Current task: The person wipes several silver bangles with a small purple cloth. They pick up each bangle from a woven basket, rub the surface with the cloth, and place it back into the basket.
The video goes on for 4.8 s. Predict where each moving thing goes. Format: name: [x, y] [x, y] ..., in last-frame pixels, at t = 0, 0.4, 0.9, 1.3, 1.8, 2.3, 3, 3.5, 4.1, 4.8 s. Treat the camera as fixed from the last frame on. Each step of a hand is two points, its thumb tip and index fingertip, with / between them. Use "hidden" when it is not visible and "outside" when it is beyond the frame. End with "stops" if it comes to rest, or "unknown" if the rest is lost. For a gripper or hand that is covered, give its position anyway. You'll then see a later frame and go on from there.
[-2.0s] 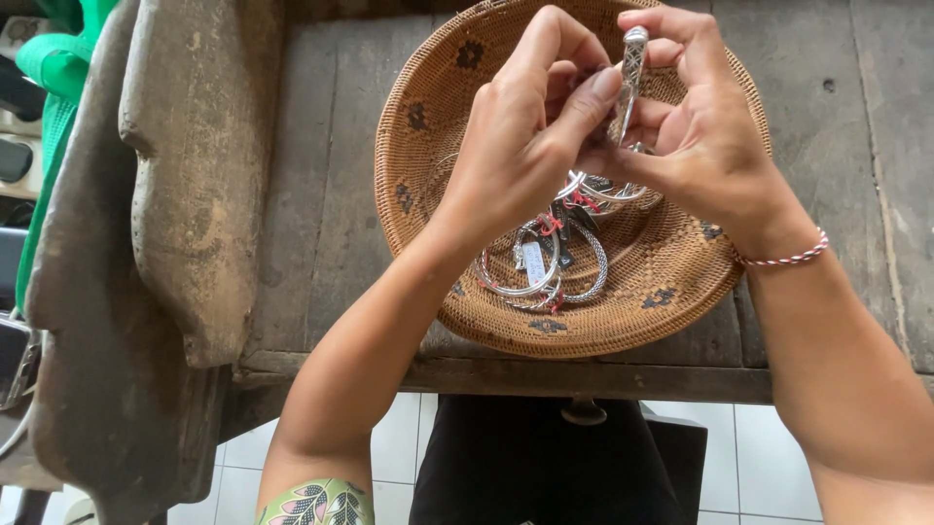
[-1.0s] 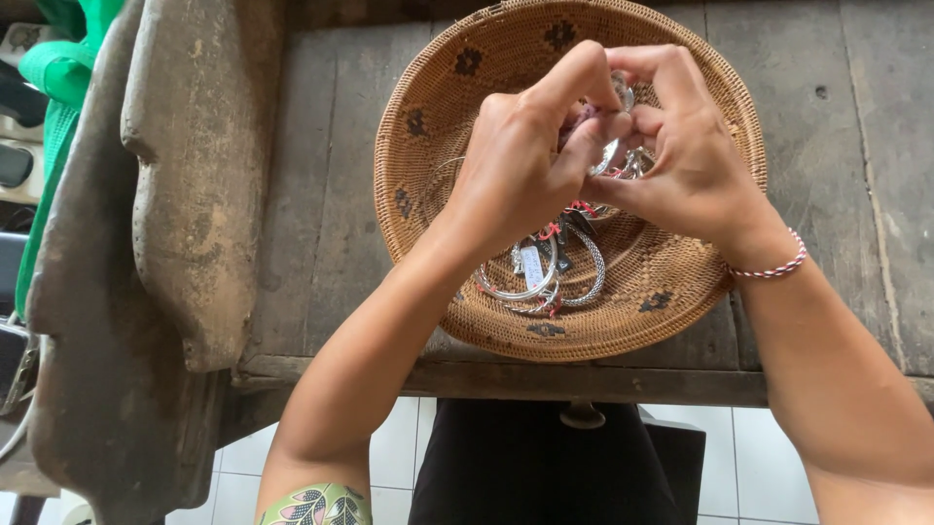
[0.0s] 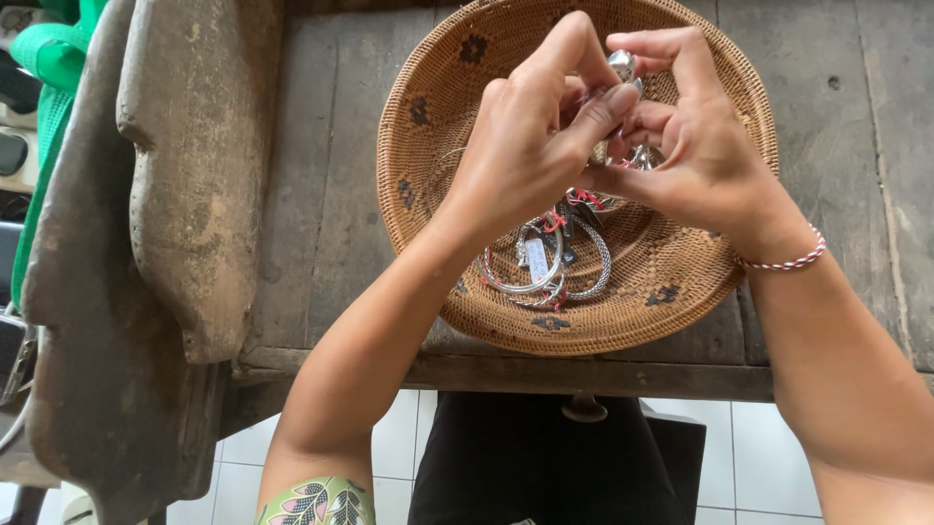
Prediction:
small purple cloth: [590, 96] [592, 90] [591, 47] [596, 80] [588, 56] [577, 94] [610, 94] [604, 88] [602, 70] [619, 64]
wide patterned silver cuff bangle: [613, 108] [614, 115] [611, 121] [637, 133] [648, 115] [667, 107] [675, 111] [677, 112] [645, 110] [652, 106]
left hand: [629, 98]/[599, 97] [627, 94]/[597, 92] [614, 58]/[631, 15] [609, 75]/[614, 65] [616, 68]/[606, 43] [618, 102]/[590, 106] [635, 106]/[638, 87] [634, 101]/[638, 86] [599, 76]/[613, 64] [613, 75]/[609, 67]
right hand: [581, 182]/[616, 50] [583, 190]/[605, 66] [595, 189]/[606, 44] [675, 150]/[592, 123] [696, 99]/[605, 137] [729, 74]/[615, 136] [750, 51]/[601, 143] [739, 69]/[587, 137] [637, 114]/[611, 47] [608, 195]/[618, 55]

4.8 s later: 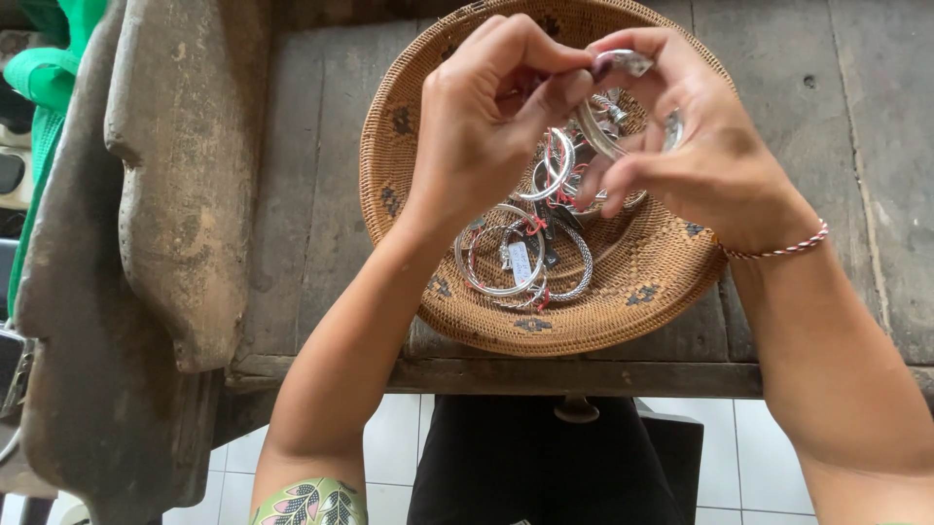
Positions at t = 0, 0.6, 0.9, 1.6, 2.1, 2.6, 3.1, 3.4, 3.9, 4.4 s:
small purple cloth: [595, 69] [620, 68] [612, 89] [602, 80] [594, 82] [612, 74] [613, 91] [587, 86] [647, 95] [606, 82]
wide patterned silver cuff bangle: [630, 108] [635, 117] [629, 130] [627, 129] [617, 133] [641, 141] [629, 132] [610, 132] [633, 161] [619, 145]
left hand: [590, 79]/[585, 72] [601, 104]/[628, 60] [596, 107]/[613, 82] [610, 109]/[615, 55] [598, 114]/[586, 84] [614, 109]/[619, 79] [605, 109]/[602, 100] [578, 106]/[572, 109] [629, 115]/[630, 110] [604, 99]/[583, 102]
right hand: [590, 197]/[596, 59] [624, 124]/[567, 122] [601, 151]/[572, 181] [597, 153]/[572, 108] [572, 176]/[575, 117] [650, 118]/[604, 158] [619, 130]/[595, 175] [615, 156]/[597, 168] [679, 112]/[610, 185] [655, 146]/[583, 124]

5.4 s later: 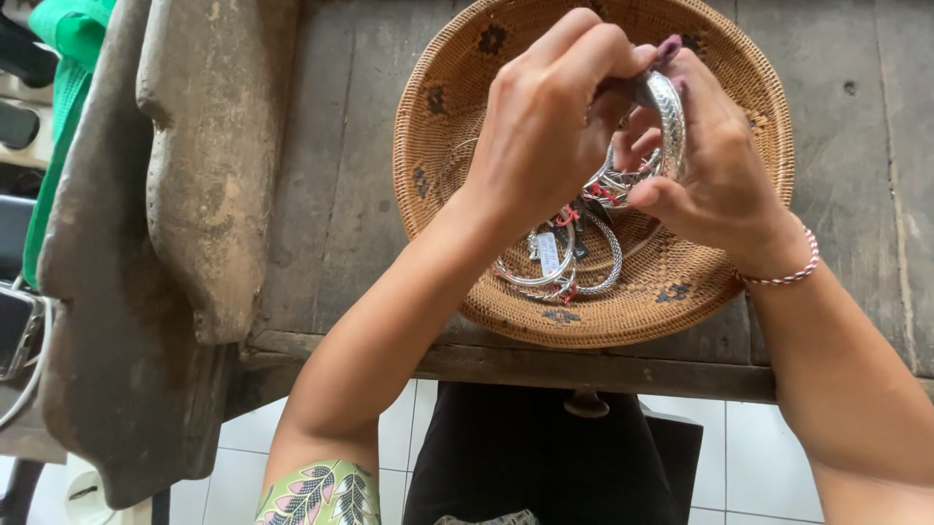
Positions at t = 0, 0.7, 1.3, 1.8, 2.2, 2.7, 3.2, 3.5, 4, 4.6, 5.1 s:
small purple cloth: [654, 61] [686, 81] [625, 75] [697, 106] [642, 81] [625, 81] [615, 79] [596, 69] [609, 94] [605, 94] hidden
wide patterned silver cuff bangle: [657, 128] [679, 130] [651, 133] [682, 176] [663, 142] [674, 107] [649, 94] [638, 113] [648, 125] [642, 132] [640, 126]
left hand: [651, 94]/[627, 81] [657, 101]/[664, 82] [604, 105]/[602, 97] [651, 112]/[665, 151] [633, 110]/[626, 102] [613, 93]/[602, 85] [627, 94]/[619, 88] [623, 84]/[611, 60] [617, 86]/[599, 95] [596, 100]/[593, 97] [598, 99]/[592, 99]
right hand: [633, 193]/[616, 77] [654, 167]/[649, 154] [595, 216]/[671, 41] [744, 109]/[645, 181] [647, 197]/[643, 91] [675, 142]/[690, 43] [608, 145]/[652, 37] [592, 189]/[637, 47] [650, 133]/[634, 80] [626, 186]/[635, 75] [629, 153]/[633, 79]

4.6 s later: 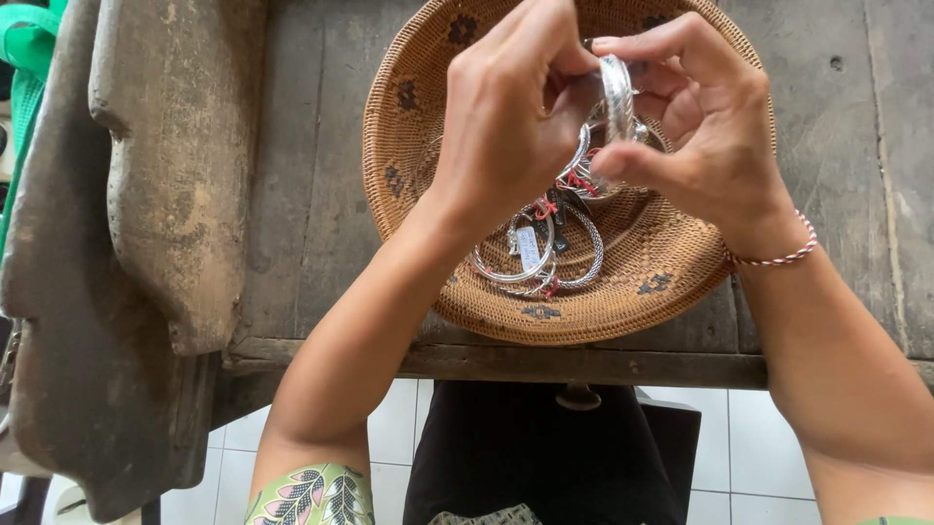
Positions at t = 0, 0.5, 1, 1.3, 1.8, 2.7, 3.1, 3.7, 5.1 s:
small purple cloth: [581, 76] hidden hidden hidden hidden [635, 11] [622, 17] hidden [552, 21]
wide patterned silver cuff bangle: [616, 114] [613, 108] [591, 99] [567, 128] [608, 139] stops
smooth silver bangle with red-tied tag: hidden hidden [573, 78] [573, 78] [565, 40] [619, 80] [614, 71] [601, 56] [593, 58]
left hand: [573, 83]/[568, 79] [576, 82]/[567, 82] [467, 150]/[478, 124] [488, 126]/[505, 89] [537, 17]/[551, 26] [602, 69]/[636, 36] [583, 34]/[617, 9] [543, 16]/outside [562, 41]/[569, 26]
right hand: [608, 171]/[614, 55] [609, 137]/[612, 59] [567, 115]/[591, 40] [559, 151]/[557, 75] [566, 121]/[587, 11] [635, 80]/[614, 80] [636, 86]/[625, 84] [639, 75]/[630, 81] [623, 115]/[626, 121]

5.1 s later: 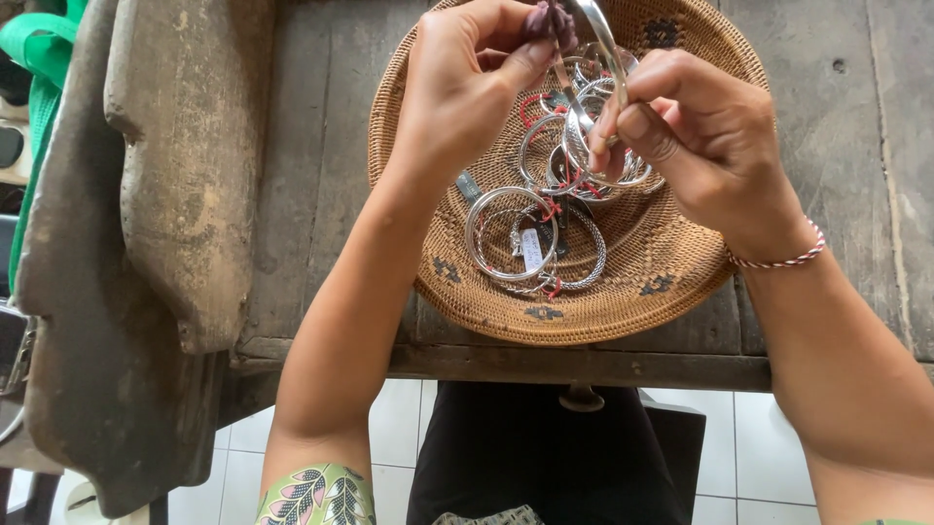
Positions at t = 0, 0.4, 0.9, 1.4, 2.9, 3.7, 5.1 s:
small purple cloth: [550, 25] [576, 67] [560, 26] [602, 17] [542, 42] [598, 48] hidden
smooth silver bangle with red-tied tag: [591, 61] [601, 62] [599, 58] [609, 70] [585, 82] [597, 101] [599, 84]
left hand: [561, 44]/[567, 30] [585, 91]/[580, 97] [569, 42]/[563, 53] [584, 36]/[596, 9] [566, 52]/[547, 69] [572, 39]/[585, 52] [568, 26]/[521, 82]
right hand: [620, 117]/[624, 124] [637, 116]/[640, 118] [647, 109]/[639, 110] [629, 75]/[624, 82] [606, 124]/[609, 136] [621, 109]/[615, 124] [636, 105]/[630, 113]

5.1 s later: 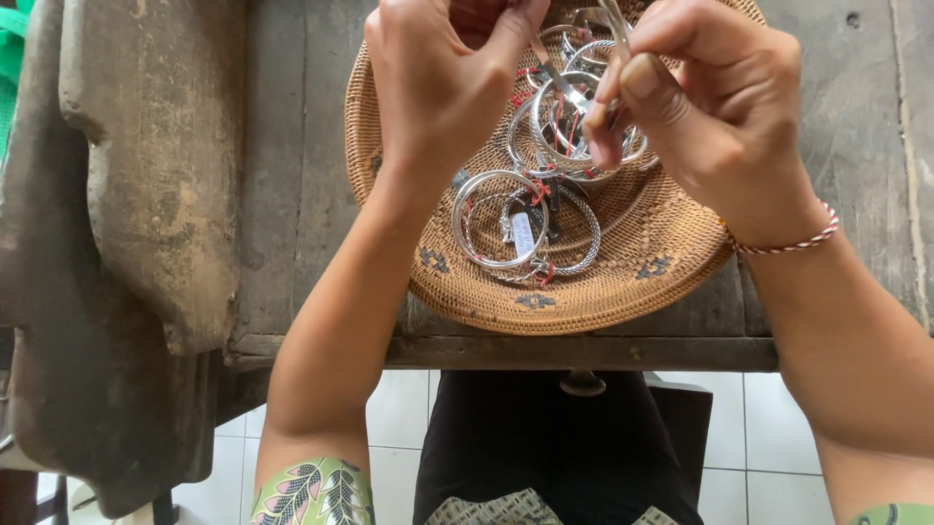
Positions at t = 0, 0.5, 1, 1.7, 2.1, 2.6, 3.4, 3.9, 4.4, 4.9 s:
small purple cloth: hidden hidden hidden outside [567, 5] [593, 16] [601, 12] [614, 19] [607, 16] [601, 18]
smooth silver bangle with red-tied tag: [587, 51] [603, 59] [610, 82] [734, 56] [698, 63] [601, 83] [632, 102] [629, 111] [645, 92] [627, 99]
left hand: outside/[503, 53] outside/[568, 2] [566, 6]/outside [581, 3]/outside [590, 3]/[580, 7] [575, 35]/[571, 48] [585, 45]/[585, 20] [581, 27]/[598, 6] [591, 32]/[594, 20] [582, 20]/[589, 10]
right hand: [626, 71]/[621, 81] [631, 55]/[613, 88] outside outside [600, 38]/[588, 23] [574, 94]/[579, 99] [579, 76]/[583, 56] [575, 102]/[596, 112] [587, 80]/[602, 84] [584, 73]/[593, 74]

